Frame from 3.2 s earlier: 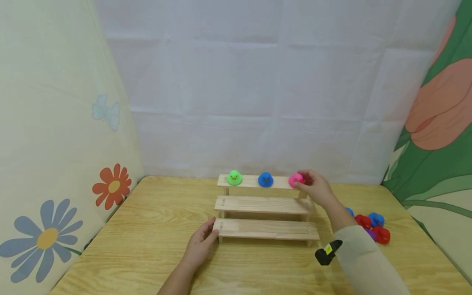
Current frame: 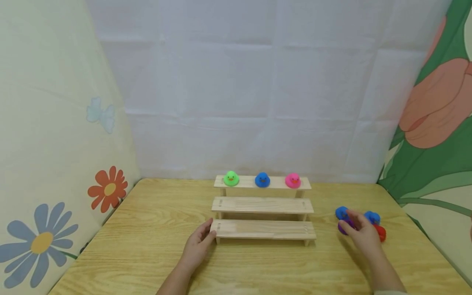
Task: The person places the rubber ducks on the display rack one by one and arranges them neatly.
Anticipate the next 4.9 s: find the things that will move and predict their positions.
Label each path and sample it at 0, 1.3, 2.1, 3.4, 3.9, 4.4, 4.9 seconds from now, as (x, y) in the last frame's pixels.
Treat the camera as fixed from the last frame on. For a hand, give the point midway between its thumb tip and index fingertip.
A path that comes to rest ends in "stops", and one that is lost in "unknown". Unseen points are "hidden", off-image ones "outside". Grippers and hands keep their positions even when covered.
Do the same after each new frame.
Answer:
purple rubber duck: (345, 226) (345, 225) (345, 226) (331, 213) (316, 209) (298, 207) (280, 206)
right hand: (326, 214) (324, 220) (326, 220) (313, 208) (300, 204) (282, 203) (264, 202)

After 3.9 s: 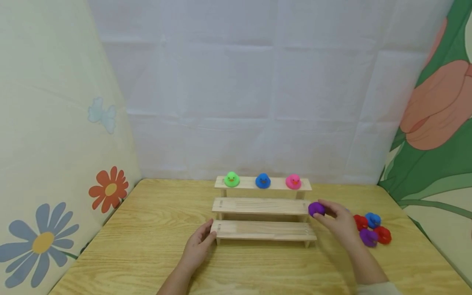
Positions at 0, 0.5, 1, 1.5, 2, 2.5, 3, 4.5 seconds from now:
purple rubber duck: (316, 210) (298, 208) (280, 207) (265, 204) (250, 203) (238, 204) (233, 203) (232, 202)
right hand: (300, 205) (283, 204) (264, 203) (247, 201) (232, 200) (221, 201) (215, 199) (231, 198)

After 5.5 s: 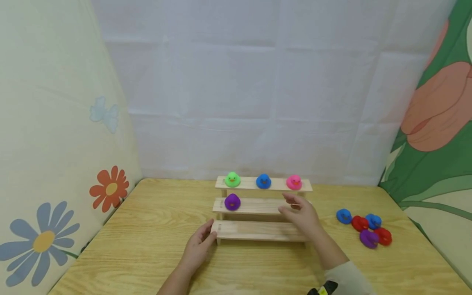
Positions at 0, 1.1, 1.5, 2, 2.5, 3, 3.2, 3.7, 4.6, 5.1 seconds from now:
blue rubber duck: (344, 216) (344, 216) (344, 216) (344, 216) (344, 216) (344, 215) (344, 215) (343, 214) (340, 202) (333, 199)
right hand: (265, 199) (314, 196) (324, 196) (327, 201) (325, 206) (325, 208) (326, 210) (325, 210) (321, 198) (314, 194)

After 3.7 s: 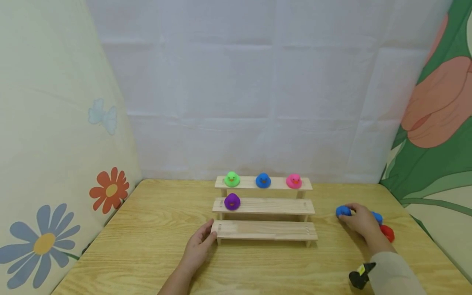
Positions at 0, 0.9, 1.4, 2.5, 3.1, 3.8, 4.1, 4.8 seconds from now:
blue rubber duck: (344, 212) (340, 200) (333, 197) (309, 199) (291, 201) (275, 202) (269, 203) (263, 204)
right hand: (326, 209) (322, 196) (314, 192) (291, 194) (274, 196) (257, 198) (251, 199) (245, 202)

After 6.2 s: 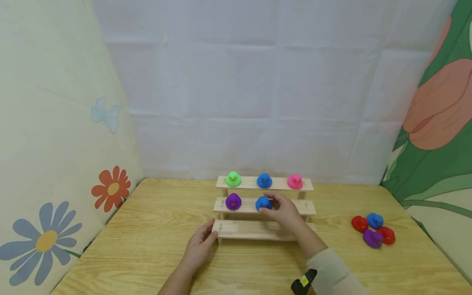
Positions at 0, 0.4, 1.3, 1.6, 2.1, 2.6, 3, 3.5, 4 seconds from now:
right hand: (246, 200) (252, 199) (285, 204) (298, 206) (319, 212) (338, 220) (350, 225) (354, 227) (353, 231)

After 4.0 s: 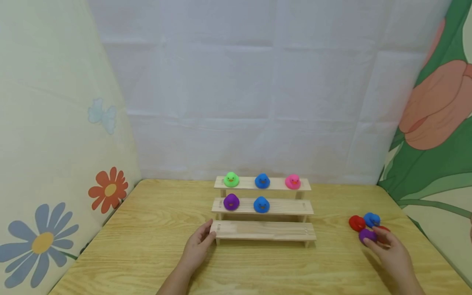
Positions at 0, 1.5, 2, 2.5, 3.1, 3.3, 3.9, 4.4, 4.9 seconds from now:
purple rubber duck: (367, 237) hidden hidden (346, 227) (330, 216) (325, 213) (312, 206) (304, 205) (300, 204)

